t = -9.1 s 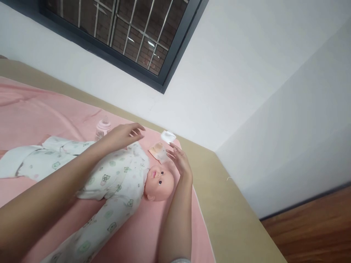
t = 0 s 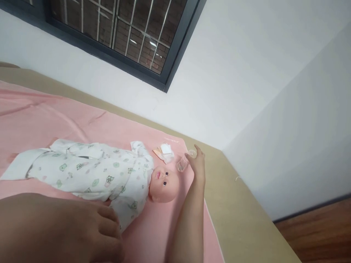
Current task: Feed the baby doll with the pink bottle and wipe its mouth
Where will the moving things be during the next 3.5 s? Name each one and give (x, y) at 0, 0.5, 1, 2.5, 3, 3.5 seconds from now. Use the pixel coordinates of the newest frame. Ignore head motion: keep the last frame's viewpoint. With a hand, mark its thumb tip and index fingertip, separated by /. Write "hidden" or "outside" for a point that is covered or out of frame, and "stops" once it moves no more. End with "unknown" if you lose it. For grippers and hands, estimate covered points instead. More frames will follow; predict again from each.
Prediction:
clear bottle cap: (191, 153) (191, 154) (193, 139) (187, 160) (181, 163) hidden
right hand: (189, 152)/(196, 145) (185, 159)/(193, 151) (182, 145)/(193, 135) (180, 160)/(187, 158) (178, 164)/(188, 161) (180, 161)/(191, 160)

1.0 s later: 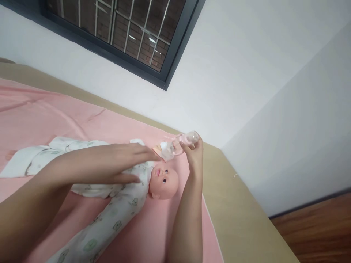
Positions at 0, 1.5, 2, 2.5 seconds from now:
clear bottle cap: (192, 137) (186, 158) (180, 161) hidden
left hand: (141, 173)/(159, 155) (111, 130)/(112, 116) unknown
right hand: (182, 143)/(193, 133) (179, 158)/(186, 156) (177, 161)/(187, 159) (180, 159)/(191, 158)

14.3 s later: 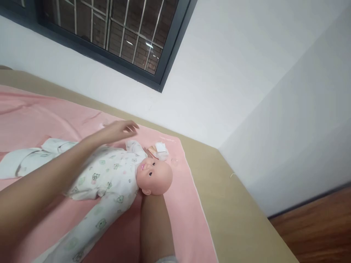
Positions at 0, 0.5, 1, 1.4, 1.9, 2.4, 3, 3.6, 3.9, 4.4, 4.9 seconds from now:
baby doll in white pajamas: (105, 174) (119, 188) (124, 191) (124, 191) (121, 183) (95, 173) stops
folded white tissue: (161, 148) (161, 148) (161, 148) (161, 148) (161, 148) (161, 148) (157, 148) (158, 149) (157, 149) (154, 142) (155, 151)
left hand: (137, 134)/(136, 130) (165, 164)/(159, 166) (171, 165)/(169, 168) (175, 167)/(167, 176) (163, 135)/(158, 147) (146, 137)/(142, 145) (139, 134)/(136, 141) (133, 133)/(131, 136) (133, 133)/(132, 136) (139, 143)/(143, 141) (145, 148)/(151, 154)

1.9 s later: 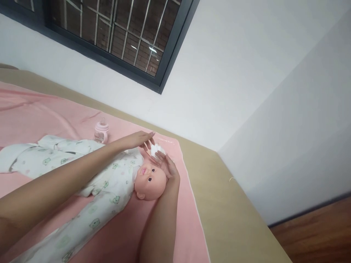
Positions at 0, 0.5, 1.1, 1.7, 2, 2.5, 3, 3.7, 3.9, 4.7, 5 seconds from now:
baby doll in white pajamas: (109, 179) (82, 167) stops
folded white tissue: (156, 150) (156, 150) (154, 148) (155, 150) (154, 150) (149, 142) (150, 150) (133, 167) (134, 169) (135, 167) (137, 165)
left hand: (159, 134)/(154, 147) (142, 136)/(138, 144) (134, 133)/(132, 140) (129, 131)/(127, 135) (129, 132)/(128, 135) (134, 142)/(138, 140) (140, 147)/(146, 153) (138, 166)/(142, 169) (138, 170)/(142, 171) (139, 168)/(140, 170) (139, 165)/(144, 167)
right hand: (165, 154)/(158, 154) (158, 156)/(154, 154) (161, 155)/(159, 150) (156, 156)/(158, 151) (157, 156)/(157, 152) (165, 153)/(158, 145) (160, 153)/(150, 147) (160, 156)/(153, 154) (159, 157)/(153, 155) (156, 157)/(152, 156) (156, 157)/(152, 156)

